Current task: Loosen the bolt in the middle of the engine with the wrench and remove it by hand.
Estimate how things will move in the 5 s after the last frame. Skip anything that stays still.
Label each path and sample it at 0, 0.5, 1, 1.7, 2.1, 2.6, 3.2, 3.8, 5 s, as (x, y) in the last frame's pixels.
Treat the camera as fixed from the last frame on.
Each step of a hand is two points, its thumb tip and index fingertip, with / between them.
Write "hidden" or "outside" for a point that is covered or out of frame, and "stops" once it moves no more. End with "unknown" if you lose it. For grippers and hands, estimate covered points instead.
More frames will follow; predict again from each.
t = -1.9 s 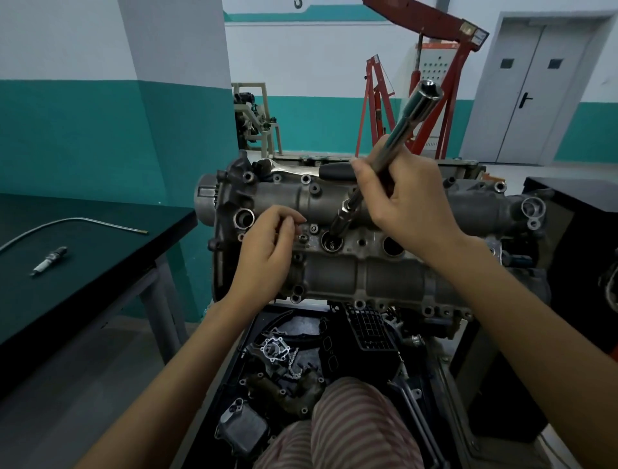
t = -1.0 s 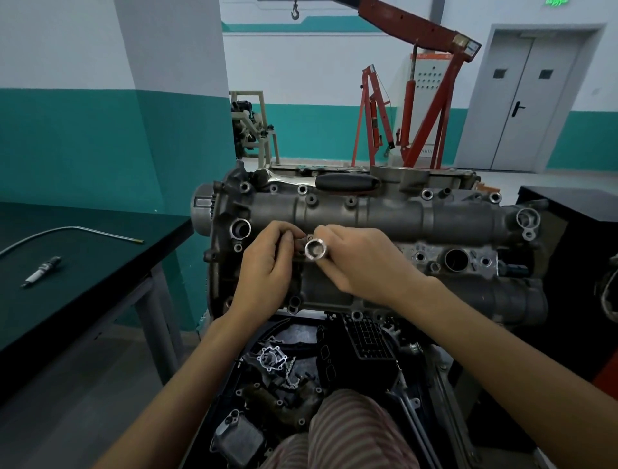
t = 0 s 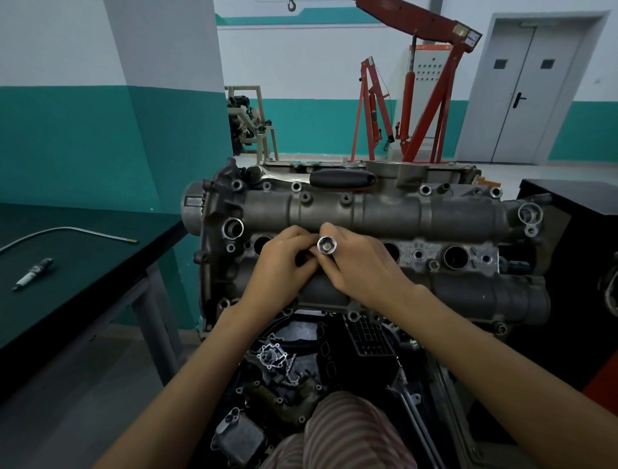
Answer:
left hand: (317, 253)/(323, 245) (314, 261)/(325, 219) (337, 251)/(319, 249) (338, 245)/(313, 241) (328, 251)/(336, 234) (332, 250)/(327, 241) (330, 252)/(330, 232) (332, 250)/(322, 243) (335, 253)/(325, 239)
right hand: (312, 246)/(322, 244) (315, 248)/(318, 236) (317, 257)/(327, 248) (313, 254)/(328, 246) (321, 258)/(327, 253) stops

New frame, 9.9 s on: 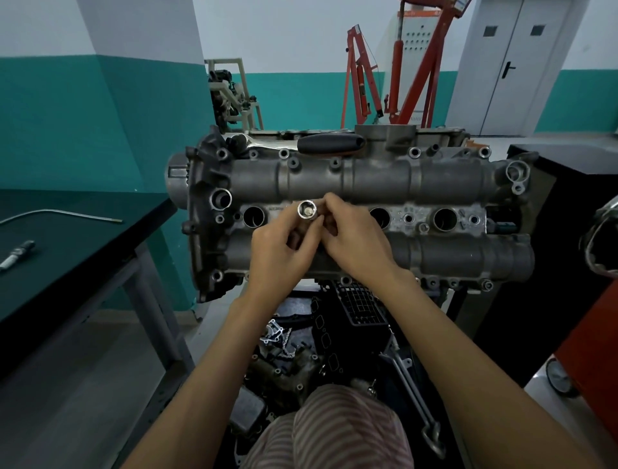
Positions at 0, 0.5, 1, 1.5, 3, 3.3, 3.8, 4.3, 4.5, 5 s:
left hand: (317, 218)/(321, 202) (317, 217)/(318, 194) (319, 218)/(315, 206) (319, 218)/(319, 198) (321, 212)/(312, 211) (316, 212)/(309, 212) (317, 212)/(311, 214) (320, 211)/(312, 214) (319, 215)/(313, 202) (321, 215)/(317, 206)
right hand: (313, 221)/(321, 218) (311, 220)/(315, 217) (313, 221)/(319, 217) (312, 223)/(317, 217) (311, 221)/(324, 217) (310, 219)/(312, 202) (311, 220)/(311, 198) (309, 221)/(312, 198) (313, 220)/(319, 214) (313, 220)/(319, 216)

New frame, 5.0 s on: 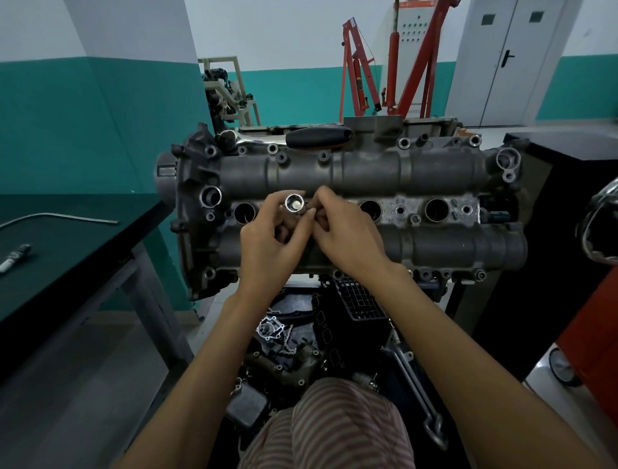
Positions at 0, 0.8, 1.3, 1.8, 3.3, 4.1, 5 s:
long chrome socket extension: (295, 205) (291, 200) (296, 204) (294, 203) (298, 193) (296, 202) (293, 199)
left hand: (310, 209)/(306, 200) (309, 205)/(299, 208) (310, 208)/(300, 211) (310, 206)/(296, 213) (307, 207)/(300, 207) (309, 209)/(303, 201) (308, 207)/(297, 212)
right hand: (304, 214)/(310, 210) (301, 216)/(303, 192) (302, 216)/(303, 196) (302, 215)/(306, 198) (302, 212)/(302, 196) (307, 214)/(312, 212) (305, 215)/(304, 195)

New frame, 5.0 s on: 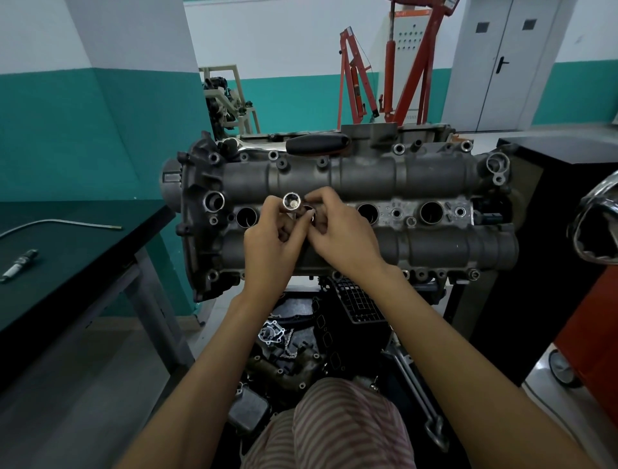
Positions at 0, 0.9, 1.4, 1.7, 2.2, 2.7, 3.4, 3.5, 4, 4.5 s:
left hand: (308, 210)/(298, 216) (308, 212)/(304, 207) (305, 216)/(306, 203) (312, 210)/(298, 217) (310, 211)/(297, 217) (307, 211)/(302, 207) (311, 212)/(302, 207) (307, 214)/(305, 201) (310, 209)/(298, 215) (305, 209)/(302, 202)
right hand: (305, 218)/(304, 199) (300, 217)/(310, 210) (304, 216)/(308, 208) (303, 216)/(311, 210) (303, 217)/(309, 204) (304, 214)/(311, 208) (305, 214)/(315, 211) (305, 214)/(312, 209) (303, 211)/(315, 215) (298, 215)/(310, 212)

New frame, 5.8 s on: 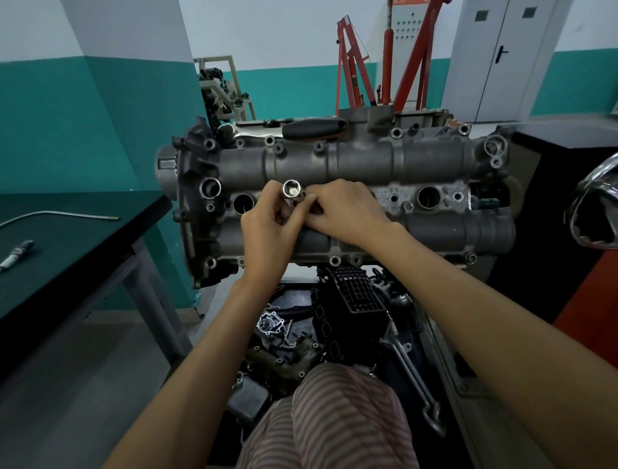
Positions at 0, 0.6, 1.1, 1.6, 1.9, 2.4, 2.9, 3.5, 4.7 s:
left hand: (308, 195)/(294, 204) (306, 196)/(298, 195) (305, 195)/(300, 190) (303, 195)/(298, 192) (305, 194)/(291, 202) (304, 194)/(294, 205) (301, 193)/(298, 213) (304, 194)/(294, 206) (302, 191)/(297, 204)
right hand: (296, 205)/(312, 206) (296, 202)/(306, 204) (294, 199)/(303, 196) (294, 202)/(307, 202) (294, 203)/(304, 207) (294, 207)/(313, 201) (299, 203)/(306, 206) (296, 209)/(311, 204) (296, 207)/(310, 197)

